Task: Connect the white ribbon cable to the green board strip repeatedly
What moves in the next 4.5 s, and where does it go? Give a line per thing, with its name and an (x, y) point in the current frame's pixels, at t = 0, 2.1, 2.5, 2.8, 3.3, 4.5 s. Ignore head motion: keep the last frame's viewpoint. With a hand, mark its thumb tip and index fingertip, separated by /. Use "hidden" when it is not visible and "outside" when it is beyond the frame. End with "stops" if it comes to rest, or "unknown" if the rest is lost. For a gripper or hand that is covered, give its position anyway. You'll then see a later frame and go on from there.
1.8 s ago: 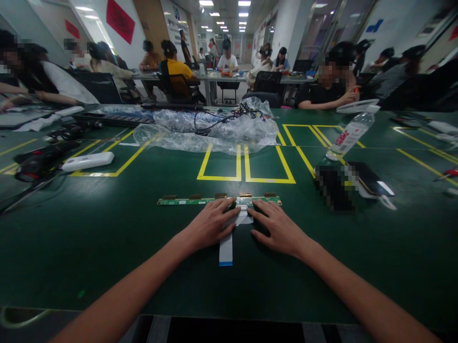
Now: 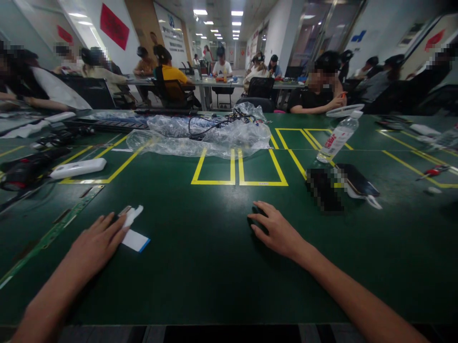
long green circuit board strip: (57, 231) hidden (192, 211) (219, 207) stops
white ribbon cable with blue tip: (129, 232) (228, 238) (228, 241) (229, 240) (230, 239) (233, 239)

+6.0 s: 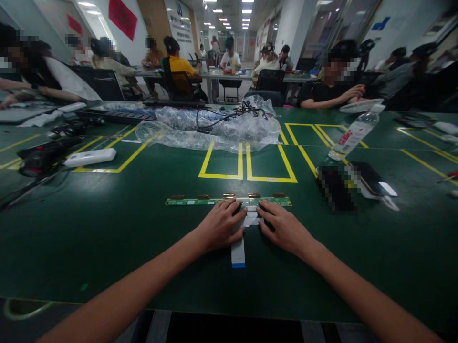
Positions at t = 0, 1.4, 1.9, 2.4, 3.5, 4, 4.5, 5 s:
long green circuit board strip: (228, 202) hidden (70, 222) (71, 222) (71, 222) (71, 222) (92, 226) (202, 205)
white ribbon cable with blue tip: (240, 232) hidden (110, 225) (131, 225) (240, 230) (239, 229) (239, 232) (239, 236)

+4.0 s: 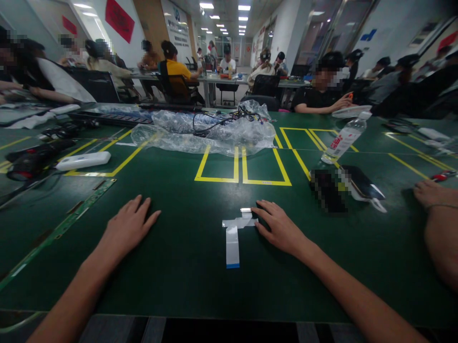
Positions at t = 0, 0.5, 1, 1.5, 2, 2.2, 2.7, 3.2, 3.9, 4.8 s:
long green circuit board strip: (66, 226) (85, 231) (198, 208) (219, 205) (220, 204) (220, 204) (219, 204) stops
left hand: (161, 218)/(155, 201) (117, 241)/(121, 221) (220, 232)/(218, 203) (235, 232)/(236, 203) (236, 236)/(242, 215) (235, 234)/(240, 215) (233, 235)/(239, 213) (234, 235)/(239, 214) (234, 234)/(239, 212) (231, 228)/(241, 212)
right hand: (258, 224)/(251, 208) (258, 224)/(250, 210) (255, 228)/(249, 214) (254, 230)/(247, 212) (253, 230)/(246, 211) (253, 229)/(246, 211) (253, 229)/(245, 212) (251, 232)/(245, 211) (251, 230)/(246, 210) (250, 238)/(244, 211)

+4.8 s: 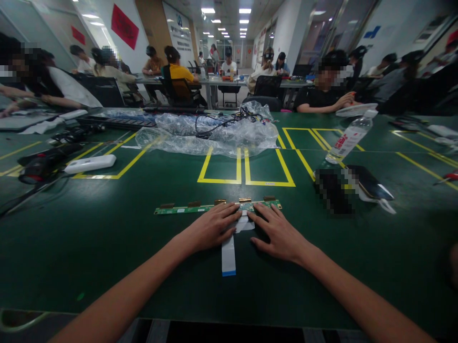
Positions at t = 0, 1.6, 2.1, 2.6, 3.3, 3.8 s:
long green circuit board strip: (218, 208) (72, 224) (72, 224) (72, 224) (72, 224) (88, 233)
white ribbon cable with blue tip: (231, 238) (146, 231) (231, 238) (231, 238) (234, 237) hidden
left hand: (233, 230)/(244, 214) (146, 223)/(149, 209) (231, 233)/(248, 221) (231, 230)/(246, 219) (164, 213)/(162, 201) (121, 234)/(121, 221)
right hand: (253, 240)/(247, 213) (260, 227)/(252, 211) (256, 234)/(249, 213) stops

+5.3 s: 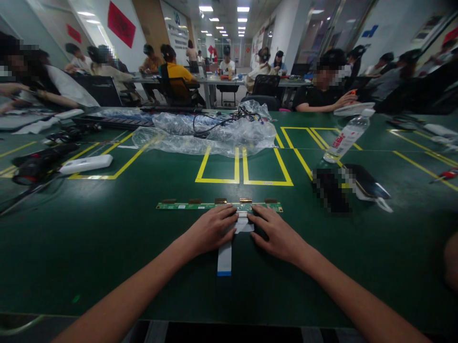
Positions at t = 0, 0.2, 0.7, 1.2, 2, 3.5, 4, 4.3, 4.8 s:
long green circuit board strip: (220, 206) (219, 206) (217, 207) (217, 207) (217, 207) (118, 240) (69, 242) (67, 239) (66, 239)
white ribbon cable with blue tip: (228, 238) (228, 238) (227, 237) (229, 237) (229, 237) (161, 238) (119, 228) (120, 226) (198, 232)
left hand: (235, 230)/(241, 216) (235, 231)/(241, 216) (235, 232)/(240, 216) (234, 228)/(240, 215) (232, 227)/(242, 214) (157, 230)/(155, 214) (117, 222)/(107, 211) (119, 220)/(108, 209) (195, 227)/(206, 211)
right hand: (253, 235)/(246, 215) (253, 235)/(246, 215) (251, 236)/(246, 215) (253, 232)/(245, 213) (253, 233)/(245, 214) (259, 227)/(248, 214) stops

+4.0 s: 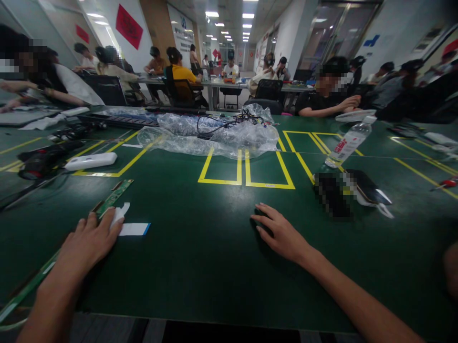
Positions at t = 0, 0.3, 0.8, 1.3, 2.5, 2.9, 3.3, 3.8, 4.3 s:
long green circuit board strip: (77, 236) (76, 233) (75, 233) (75, 233) (75, 233) (95, 239) (185, 213) (223, 205) (224, 206)
white ribbon cable with blue tip: (123, 225) (124, 223) (201, 232) (236, 237) (234, 235) (233, 235) (233, 236) (235, 236) (238, 236)
left hand: (122, 219)/(113, 208) (124, 217)/(114, 205) (199, 227)/(210, 211) (238, 230)/(246, 216) (150, 215)/(138, 202) (120, 243)/(126, 225) (208, 230)/(206, 206) (235, 225)/(239, 203) (238, 233)/(245, 216)

